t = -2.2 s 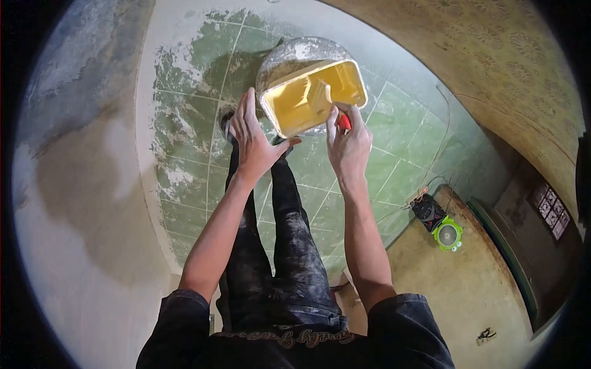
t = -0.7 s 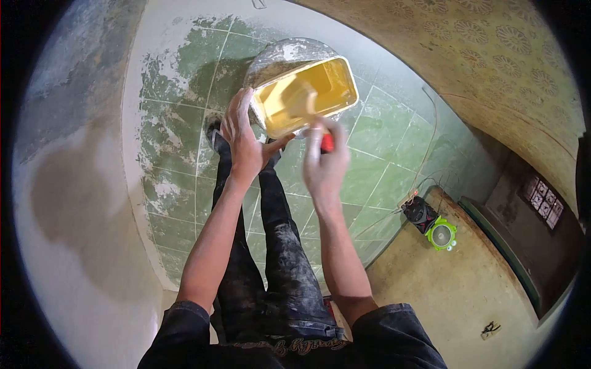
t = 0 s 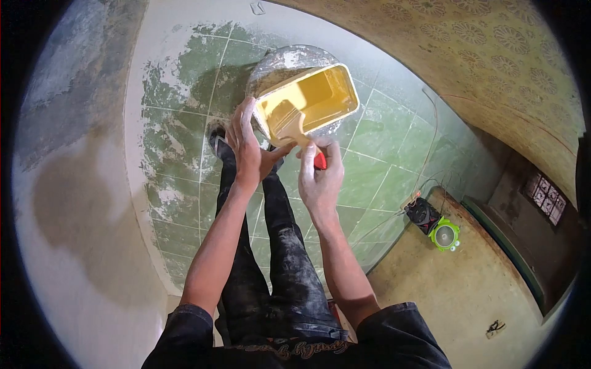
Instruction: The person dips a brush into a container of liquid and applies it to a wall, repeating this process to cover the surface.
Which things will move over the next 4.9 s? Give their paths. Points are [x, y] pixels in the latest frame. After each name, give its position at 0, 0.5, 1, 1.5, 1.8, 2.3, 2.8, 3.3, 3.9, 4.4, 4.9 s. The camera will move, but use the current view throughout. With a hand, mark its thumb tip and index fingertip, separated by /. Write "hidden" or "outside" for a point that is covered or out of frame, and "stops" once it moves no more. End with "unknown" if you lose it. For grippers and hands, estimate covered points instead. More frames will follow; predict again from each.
yellow paintbrush with red-tipped handle: [295, 133] [297, 127] [320, 127] [365, 190] hidden hidden hidden hidden hidden hidden hidden
left hand: [296, 141]/[251, 99] [295, 141]/[253, 100] [297, 154]/[244, 103] [161, 325]/[150, 319] unknown
right hand: [310, 145]/[312, 145] [314, 124]/[312, 125] [351, 141]/[338, 137] [394, 241]/[378, 210] unknown

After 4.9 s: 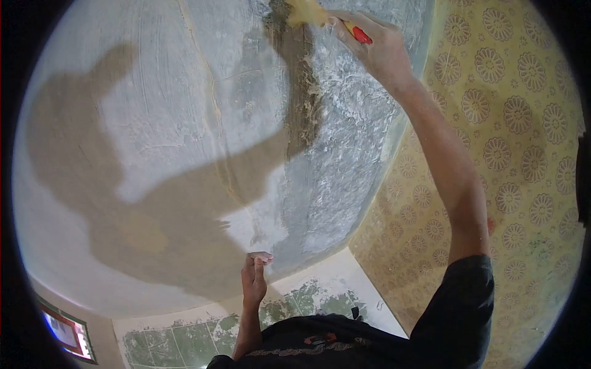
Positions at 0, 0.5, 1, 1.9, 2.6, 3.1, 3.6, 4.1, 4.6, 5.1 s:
yellow paintbrush with red-tipped handle: [320, 17] [313, 100] [314, 171] [329, 77] [336, 80] [328, 184] [317, 83] [320, 129] [321, 158] [330, 56]
left hand: [257, 257]/[267, 258] [262, 258]/[272, 260] [263, 263]/[272, 264] [271, 258]/[280, 261] [267, 258]/[275, 262] [265, 258]/[273, 261] [262, 258]/[271, 261] [258, 257]/[267, 260] [265, 255]/[275, 259] [258, 259]/[268, 261]
right hand: [334, 26]/[334, 20] [323, 105]/[322, 102] [320, 173]/[318, 165] [341, 78]/[337, 72] [342, 91]/[340, 90] [340, 185]/[336, 188] [335, 92]/[323, 102] [329, 117]/[323, 130] [330, 167]/[325, 178] [339, 64]/[331, 76]

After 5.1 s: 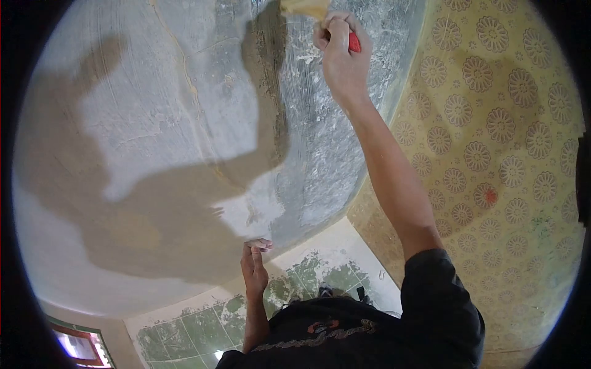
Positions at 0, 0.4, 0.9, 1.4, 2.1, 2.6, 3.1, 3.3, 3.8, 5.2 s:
yellow paintbrush with red-tipped handle: [319, 13] [313, 161] [316, 31] [304, 95] [306, 108] [291, 121] outside [275, 88] [259, 28] [291, 157]
right hand: [331, 22]/[321, 36] [322, 161]/[316, 171] [337, 41]/[324, 57] [316, 89]/[309, 107] [318, 104]/[312, 123] [302, 132]/[300, 146] [284, 14]/[281, 34] [286, 111]/[291, 115] [271, 45]/[274, 56] [303, 151]/[298, 166]

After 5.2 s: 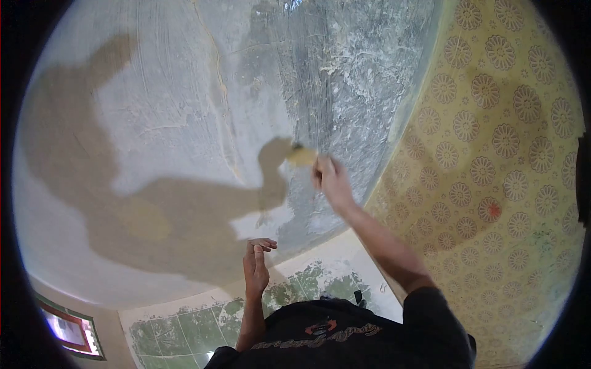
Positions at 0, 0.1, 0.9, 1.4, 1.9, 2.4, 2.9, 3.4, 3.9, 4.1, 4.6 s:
yellow paintbrush with red-tipped handle: [309, 160] [312, 108] [320, 112] [319, 177] [333, 102] [356, 82] [339, 169] [339, 160] [361, 102] [336, 170] [367, 95]
left hand: [257, 245]/[269, 246] [257, 245]/[269, 246] [274, 240]/[285, 243] [277, 241]/[287, 245] [282, 243]/[292, 247] [283, 243]/[293, 245] [286, 243]/[296, 246] stops
right hand: [321, 155]/[315, 169] [325, 102]/[319, 121] [329, 100]/[320, 116] [329, 177]/[326, 190] [352, 112]/[345, 129] [373, 92]/[362, 108] [345, 167]/[343, 178] [348, 170]/[344, 182] [374, 111]/[366, 125] [346, 178]/[341, 187] [382, 114]/[375, 125]

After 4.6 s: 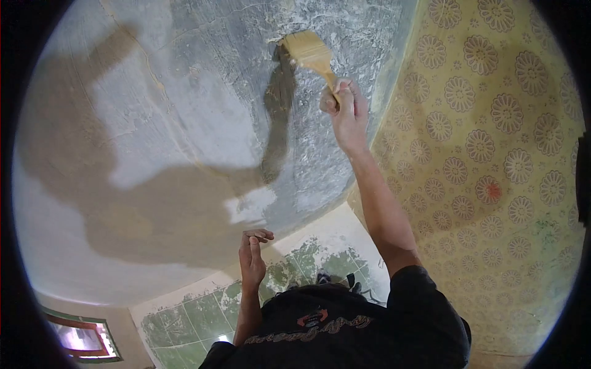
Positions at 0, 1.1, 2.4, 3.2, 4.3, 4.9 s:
yellow paintbrush with red-tipped handle: [320, 63] [310, 175] [280, 148] [278, 187] [251, 114] [268, 166]
left hand: [252, 236]/[264, 237] [247, 241]/[259, 240] [246, 243]/[258, 242] [232, 253]/[243, 253] [227, 262]/[239, 261] [215, 258]/[228, 257]
right hand: [342, 84]/[334, 98] [315, 168]/[312, 178] [290, 160]/[286, 168] [285, 187]/[282, 193] [266, 131]/[257, 146] [274, 163]/[271, 174]

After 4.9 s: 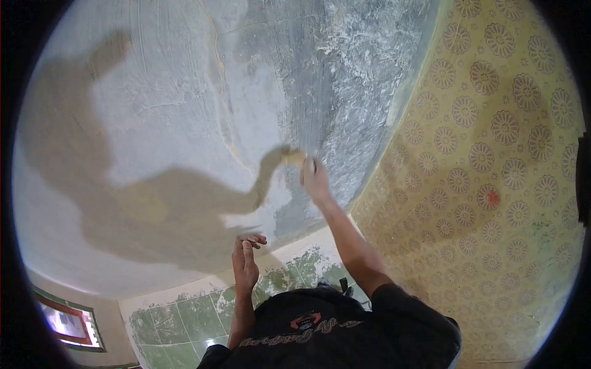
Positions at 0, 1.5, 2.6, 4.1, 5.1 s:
yellow paintbrush with red-tipped handle: [300, 161] [312, 162] [335, 103] [351, 117] [351, 118]
left hand: [245, 240]/[257, 241] [255, 236]/[265, 238] [281, 230]/[291, 232] [311, 225]/[317, 227] [301, 223]/[309, 224]
right hand: [306, 157]/[301, 168] [320, 157]/[314, 166] [349, 121]/[340, 131] [360, 129]/[348, 141] [361, 135]/[350, 138]

